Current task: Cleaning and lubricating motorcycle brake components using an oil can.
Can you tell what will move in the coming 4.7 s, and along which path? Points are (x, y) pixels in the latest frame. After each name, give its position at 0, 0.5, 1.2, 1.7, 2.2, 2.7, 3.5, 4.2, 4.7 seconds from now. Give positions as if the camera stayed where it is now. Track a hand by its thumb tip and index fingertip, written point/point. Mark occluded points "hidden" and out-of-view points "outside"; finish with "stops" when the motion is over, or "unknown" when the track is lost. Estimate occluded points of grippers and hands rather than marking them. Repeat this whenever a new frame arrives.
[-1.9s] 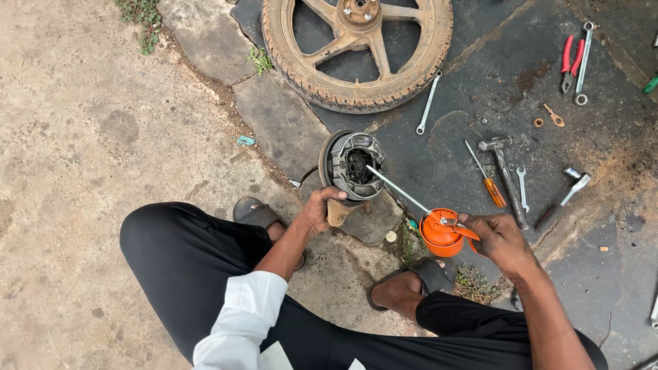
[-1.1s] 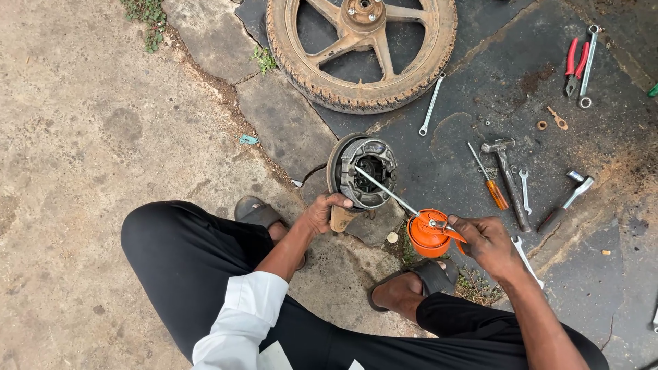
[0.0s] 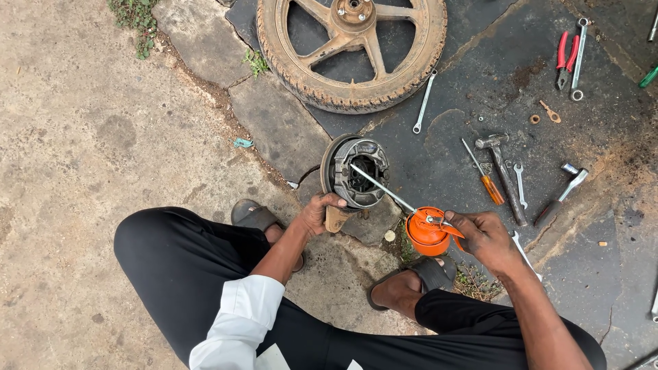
orange oil can: (429, 230) (431, 233) (432, 235) (434, 238) (434, 238) (435, 234) (439, 240) (451, 237) (451, 236)
left hand: (340, 202)/(346, 201) (343, 203)/(353, 195) (343, 204)/(352, 198) (342, 200)/(344, 201) (344, 202)/(354, 201) (348, 203)/(359, 198) (347, 201)/(358, 197) (353, 200)/(359, 190) (352, 198)/(361, 188)
right hand: (450, 215)/(454, 243) (453, 219)/(456, 245) (454, 218)/(449, 239) (456, 220)/(449, 236) (456, 222)/(452, 243) (458, 217)/(449, 233) (464, 221)/(466, 242) (470, 216)/(467, 235) (472, 214)/(466, 228)

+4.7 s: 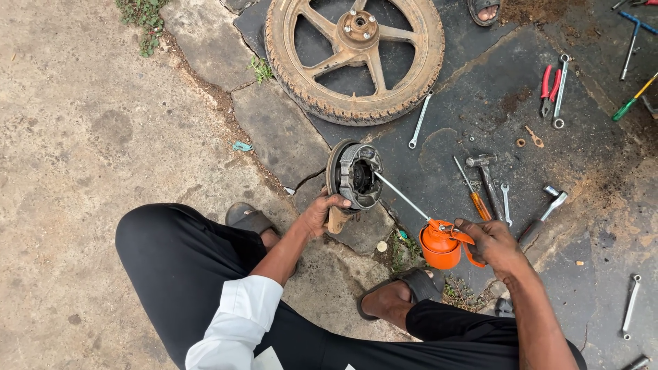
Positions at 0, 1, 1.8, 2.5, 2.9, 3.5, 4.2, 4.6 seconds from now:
motorcycle drum brake assembly: (354, 179) (360, 180) (382, 193) (382, 188) (367, 186) (375, 187) (385, 203) (377, 199)
orange oil can: (440, 244) (426, 211) (430, 204) stops
left hand: (347, 204)/(354, 194) (340, 191)/(367, 183) (380, 235)/(372, 218) (370, 223)/(367, 210) (356, 221)/(347, 208) (360, 219)/(355, 207) (359, 236)/(368, 234) (366, 220)/(356, 208)
right hand: (460, 223)/(454, 236) (430, 207)/(443, 214) (395, 220)/(391, 225) (381, 223)/(377, 227) (376, 219)/(371, 220) (367, 226)/(366, 223) (414, 210)/(431, 189) (403, 216)/(420, 208)

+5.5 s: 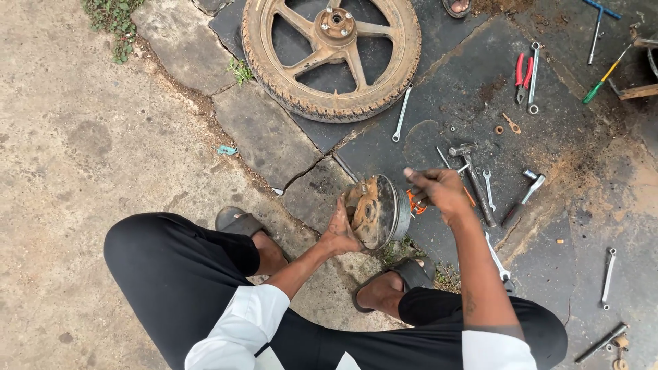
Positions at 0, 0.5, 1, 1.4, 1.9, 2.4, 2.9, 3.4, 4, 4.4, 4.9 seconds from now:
motorcycle drum brake assembly: (377, 213) (371, 193) (361, 172) (346, 161) (350, 165) (357, 172) stops
orange oil can: (416, 201) (418, 205) (434, 193) (386, 258) (366, 262) (363, 260) (359, 263) (357, 264) (363, 261) (361, 263) (358, 265)
left hand: (375, 249)/(344, 189) (375, 231)/(338, 173) (363, 208)/(327, 160) (350, 196)/(313, 163) (353, 193)/(318, 158) (362, 204)/(318, 155) (363, 209)/(317, 157) (363, 209)/(320, 161) stops
right hand: (402, 186)/(405, 190) (411, 207)/(417, 218) (478, 178)/(469, 191) (431, 238)/(433, 260) (409, 236)/(400, 255) (405, 233)/(401, 255) (401, 236)/(397, 255) (402, 240)/(396, 251) (405, 242)/(394, 254) (400, 242)/(393, 257) (395, 242)/(387, 258)

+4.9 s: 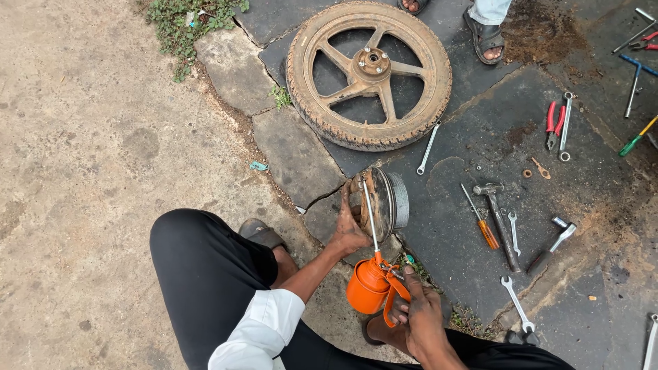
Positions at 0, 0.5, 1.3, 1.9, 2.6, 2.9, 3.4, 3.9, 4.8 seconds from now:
motorcycle drum brake assembly: (379, 203) (380, 200) (382, 200) (392, 211) (389, 207) (393, 205) (390, 206) (391, 209) (383, 209)
orange oil can: (369, 286) (375, 282) (433, 251) (457, 235) stops
left hand: (378, 238)/(345, 186) (378, 241)/(346, 187) (388, 240)/(350, 191) (389, 223)/(379, 202) (346, 201)/(389, 218) (383, 227)/(369, 223) (366, 218)/(372, 221) (375, 223)/(372, 226) (386, 246)/(382, 242)
right hand: (409, 270)/(399, 286) (424, 278)/(408, 283) (475, 252)/(465, 247) (468, 237)/(466, 241) (412, 242)/(406, 236) (412, 224)/(407, 230) (389, 233)/(383, 234) (382, 238)/(384, 233) (377, 264)/(374, 251)

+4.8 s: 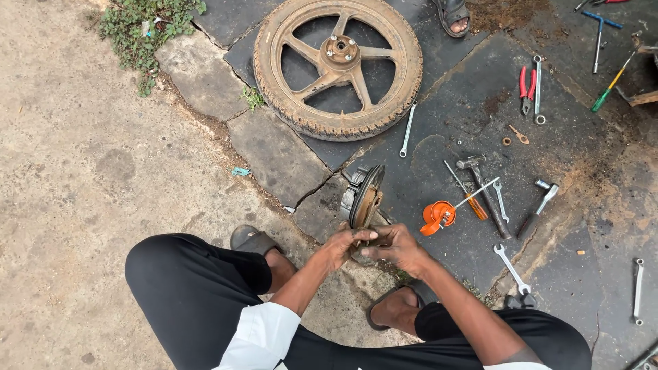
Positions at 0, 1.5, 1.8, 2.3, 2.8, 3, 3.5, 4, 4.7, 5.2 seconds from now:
motorcycle drum brake assembly: (364, 198) (348, 187) stops
orange oil can: (439, 215) (425, 240) (433, 241) stops
left hand: (371, 235)/(368, 230) (370, 219)/(347, 216) (372, 221)/(339, 213) (373, 222)/(338, 214) (370, 222)/(351, 220) (370, 221)/(342, 215) stops
right hand: (364, 254)/(360, 242) (473, 216)/(460, 222) (461, 218)/(465, 241) (459, 220)/(460, 239) (459, 219)/(457, 236) (459, 219)/(461, 242) (462, 218)/(462, 239) stops

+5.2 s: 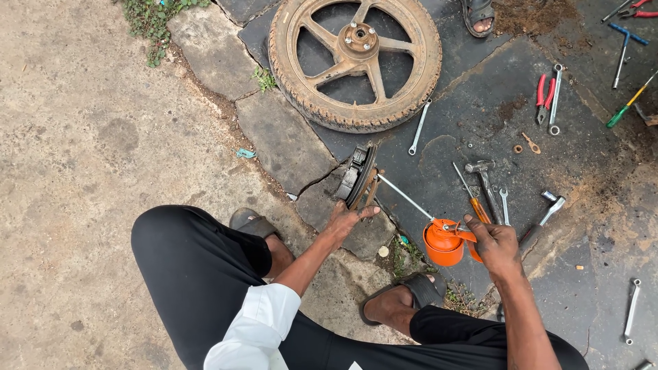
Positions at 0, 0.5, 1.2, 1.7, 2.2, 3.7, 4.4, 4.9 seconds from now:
motorcycle drum brake assembly: (359, 177) (359, 178) (366, 187) (369, 186) (375, 189) (405, 191) (405, 194) (397, 194)
orange oil can: (444, 242) (444, 239) (454, 218) (458, 227) (466, 235) stops
left hand: (378, 213)/(345, 203) (377, 215)/(345, 205) (380, 222)/(345, 207) (381, 225)/(347, 207) (387, 228)/(353, 212) (400, 226)/(381, 200) (392, 215)/(372, 221) (382, 210)/(367, 220)
right hand: (470, 219)/(464, 238) (472, 216)/(468, 239) (465, 222)/(460, 223) (471, 232)/(472, 234) (424, 206)/(421, 202) (404, 239)/(399, 236) (392, 233)/(395, 233) (382, 234)/(387, 235)

